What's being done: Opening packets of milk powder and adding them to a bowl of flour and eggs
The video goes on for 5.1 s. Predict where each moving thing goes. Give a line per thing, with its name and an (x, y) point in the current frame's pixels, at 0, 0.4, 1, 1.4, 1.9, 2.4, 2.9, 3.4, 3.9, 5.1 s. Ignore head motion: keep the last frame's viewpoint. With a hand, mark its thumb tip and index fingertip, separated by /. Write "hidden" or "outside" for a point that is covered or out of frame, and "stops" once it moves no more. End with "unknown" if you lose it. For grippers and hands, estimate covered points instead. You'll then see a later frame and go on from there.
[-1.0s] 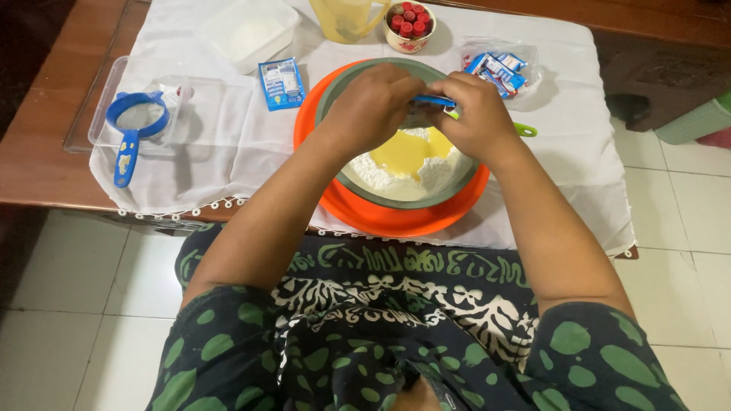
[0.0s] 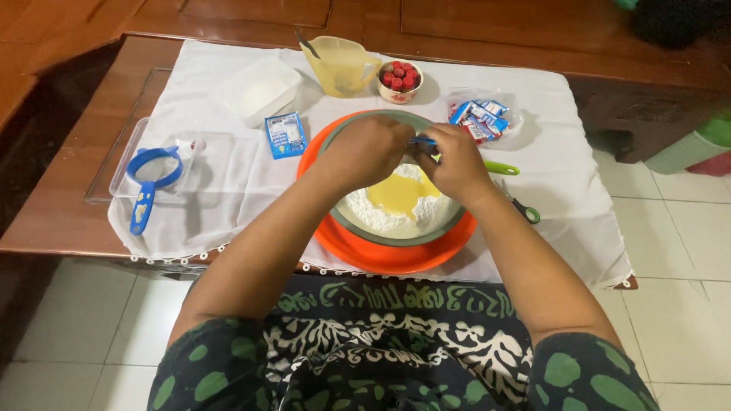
blue milk powder sachet: (421, 144) (418, 147) (405, 140) (395, 146) (405, 142) (408, 154) (399, 152) (395, 155) (399, 148) (406, 150)
left hand: (401, 149)/(402, 146) (399, 148)/(401, 147) (395, 129)/(409, 124) (372, 134)/(387, 137) (397, 120)/(409, 112) (410, 143)/(418, 133) (399, 138)/(399, 136) (396, 137)/(399, 137) (403, 131)/(407, 127) (395, 138)/(410, 145)
right hand: (409, 152)/(417, 145) (410, 151)/(415, 147) (409, 149)/(420, 154) (408, 144)/(409, 143) (404, 141)/(421, 148) (399, 141)/(414, 138) (398, 147)/(411, 150) (396, 156)/(408, 157) (403, 149)/(413, 152) (408, 151)/(411, 148)

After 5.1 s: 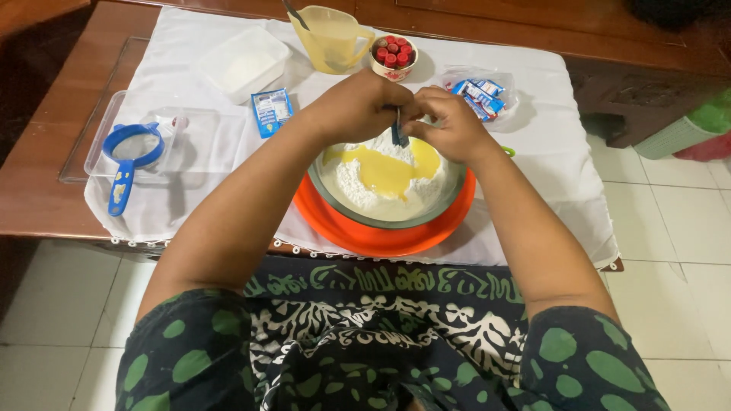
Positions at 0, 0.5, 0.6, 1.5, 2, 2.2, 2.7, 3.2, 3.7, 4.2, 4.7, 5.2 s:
blue milk powder sachet: (400, 127) (406, 125) (404, 125) (403, 130) (410, 130) (412, 129) (395, 129) (385, 126) (410, 96) (407, 97) (411, 97) (401, 108)
left hand: (388, 113)/(404, 122) (396, 103)/(383, 113) (396, 108)/(394, 112) (394, 116)/(389, 113) (410, 122)/(406, 121) (413, 116)/(402, 118) (388, 119)/(372, 115) (382, 108)/(366, 110) (398, 119)/(394, 103) (397, 114)/(387, 121) (399, 116)/(389, 123) (386, 127)/(379, 133)
right hand: (402, 128)/(405, 125) (403, 125)/(419, 127) (399, 125)/(414, 123) (393, 135)/(408, 136) (398, 129)/(415, 124) (398, 119)/(418, 126) (388, 132)/(399, 132) (381, 137)/(405, 141) (394, 119)/(416, 132) (394, 115)/(411, 124) (397, 120)/(410, 124) (386, 132)/(400, 115)

